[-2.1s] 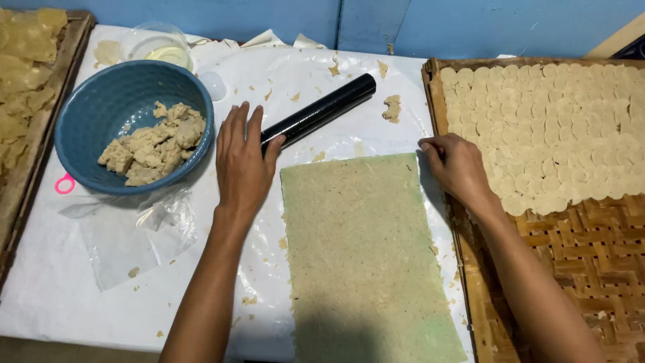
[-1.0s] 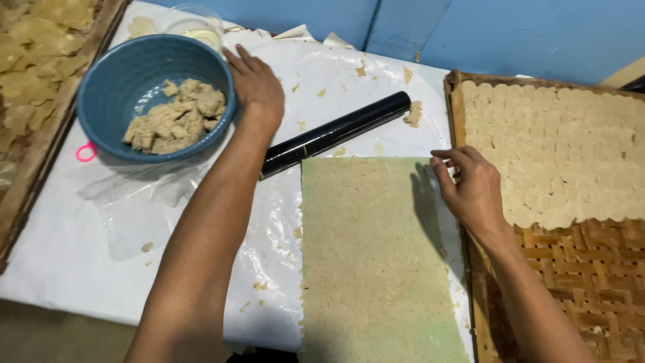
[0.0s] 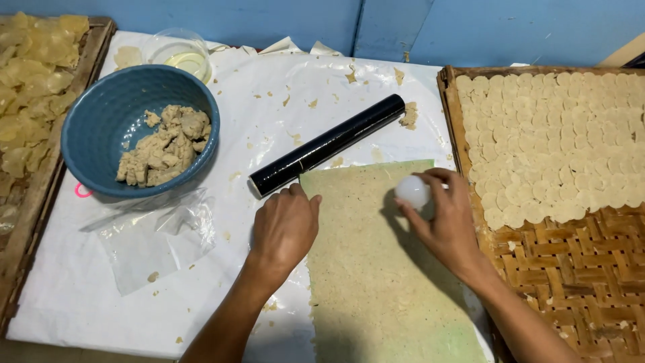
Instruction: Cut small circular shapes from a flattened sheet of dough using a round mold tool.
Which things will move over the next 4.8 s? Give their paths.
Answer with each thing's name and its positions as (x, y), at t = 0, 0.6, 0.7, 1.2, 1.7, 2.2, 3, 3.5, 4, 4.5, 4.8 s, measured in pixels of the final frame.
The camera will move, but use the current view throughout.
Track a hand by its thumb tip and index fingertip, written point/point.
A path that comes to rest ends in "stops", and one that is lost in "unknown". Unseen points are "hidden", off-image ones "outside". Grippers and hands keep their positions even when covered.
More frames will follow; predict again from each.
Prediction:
small white round mold: (412, 193) (406, 181) (441, 179) (446, 182) (347, 181) (308, 185) (328, 177) (341, 181) (335, 178) (373, 173) (365, 176)
left hand: (316, 203)/(298, 203) (305, 177)/(319, 166) (304, 180)/(318, 170) (304, 181)/(315, 170) (296, 175)/(308, 176) (294, 178)/(304, 181) (295, 177)/(308, 176) (305, 177)/(305, 181) stops
right hand: (401, 201)/(418, 178) (398, 185)/(419, 160) (440, 179)/(455, 172) (442, 176)/(447, 185) (345, 193)/(360, 167) (309, 195)/(326, 178) (330, 187)/(338, 169) (344, 193)/(349, 171) (333, 189)/(345, 176) (369, 180)/(379, 162) (362, 188)/(367, 167)

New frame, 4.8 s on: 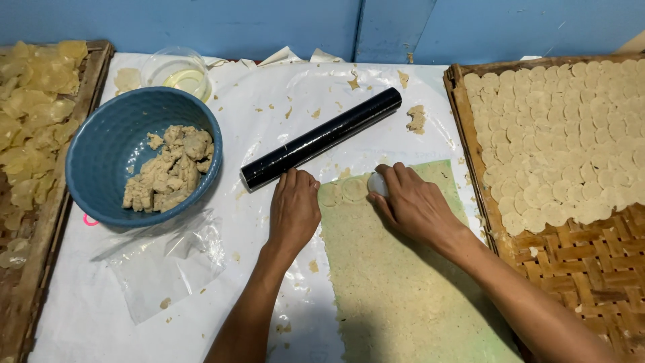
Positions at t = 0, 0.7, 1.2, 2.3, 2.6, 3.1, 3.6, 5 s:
small white round mold: (378, 185) (371, 184) (400, 178) (417, 167) (421, 174) (411, 173) (459, 165) (338, 215)
right hand: (375, 195)/(379, 172) (368, 190)/(375, 177) (398, 189)/(401, 168) (413, 173)/(418, 156) (420, 182)/(424, 163) (411, 181)/(418, 172) (453, 172)/(461, 151) (340, 228)/(339, 202)

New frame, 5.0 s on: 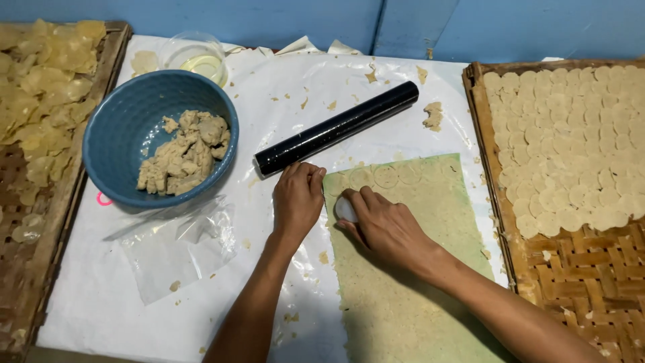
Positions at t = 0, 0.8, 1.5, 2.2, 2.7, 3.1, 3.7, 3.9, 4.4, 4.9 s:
small white round mold: (346, 209) (336, 207) (337, 227) (366, 200) (356, 197) (389, 189) (381, 191) (381, 191) (419, 188) (401, 187)
right hand: (347, 221)/(347, 196) (334, 215)/(340, 195) (332, 237)/(344, 217) (360, 212)/(367, 187) (352, 208)/(360, 189) (383, 198)/(388, 179) (376, 199)/(389, 183) (378, 202)/(388, 186) (413, 194)/(420, 177) (393, 191)/(408, 182)

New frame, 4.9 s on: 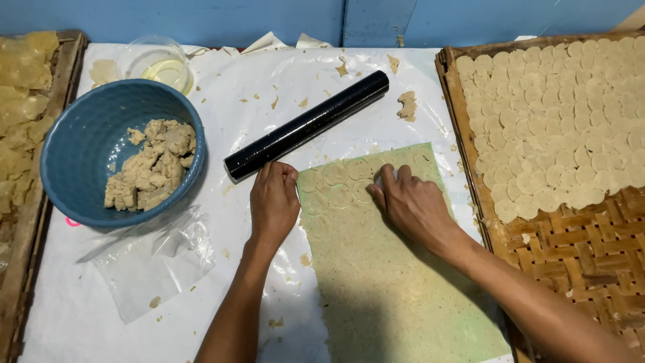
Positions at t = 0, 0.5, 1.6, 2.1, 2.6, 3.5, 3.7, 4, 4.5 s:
small white round mold: (381, 183) (410, 174) (402, 179) (426, 175) (426, 173) (359, 193) (340, 212) (334, 207) (344, 196)
dough sheet on green mat: (391, 251) (391, 252) (387, 252) (387, 251) (388, 249) (385, 239) stops
left hand: (293, 176)/(295, 180) (289, 176)/(292, 179) (286, 175)/(289, 176) (285, 175)/(288, 177) (286, 175)/(289, 176) (282, 172)/(288, 175) stops
right hand: (373, 187)/(388, 176) (403, 179)/(411, 162) (397, 186)/(404, 175) (425, 183)/(429, 167) (420, 178)/(431, 170) (348, 204)/(359, 179) (333, 222)/(343, 200) (325, 214)/(344, 198) (343, 207)/(350, 192)

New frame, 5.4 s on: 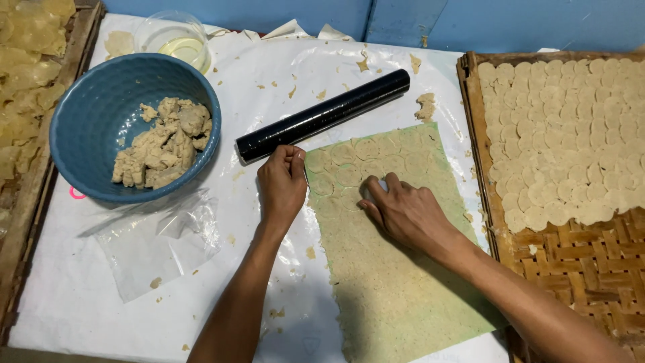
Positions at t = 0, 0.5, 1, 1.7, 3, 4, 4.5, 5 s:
small white round mold: (370, 191) (412, 178) (397, 183) (427, 168) (454, 166) (453, 157) (442, 130) (336, 217)
right hand: (364, 199)/(374, 184) (407, 184)/(415, 167) (390, 190)/(400, 174) (420, 175)/(427, 162) (448, 174)/(459, 156) (447, 157)/(448, 151) (445, 106)/(437, 127) (330, 230)/(342, 205)

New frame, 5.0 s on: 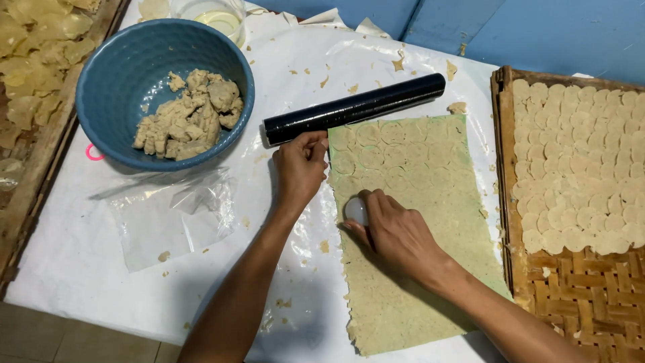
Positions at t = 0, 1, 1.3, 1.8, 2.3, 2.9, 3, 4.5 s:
small white round mold: (356, 211) (378, 202) (373, 206) (370, 205) (411, 201) (392, 198) (393, 194) (435, 189)
right hand: (349, 222)/(362, 199) (370, 214)/(382, 189) (367, 216)/(379, 193) (357, 212)/(375, 194) (405, 214)/(413, 189) (382, 206)/(397, 190) (380, 204)/(397, 192) (428, 195)/(436, 182)

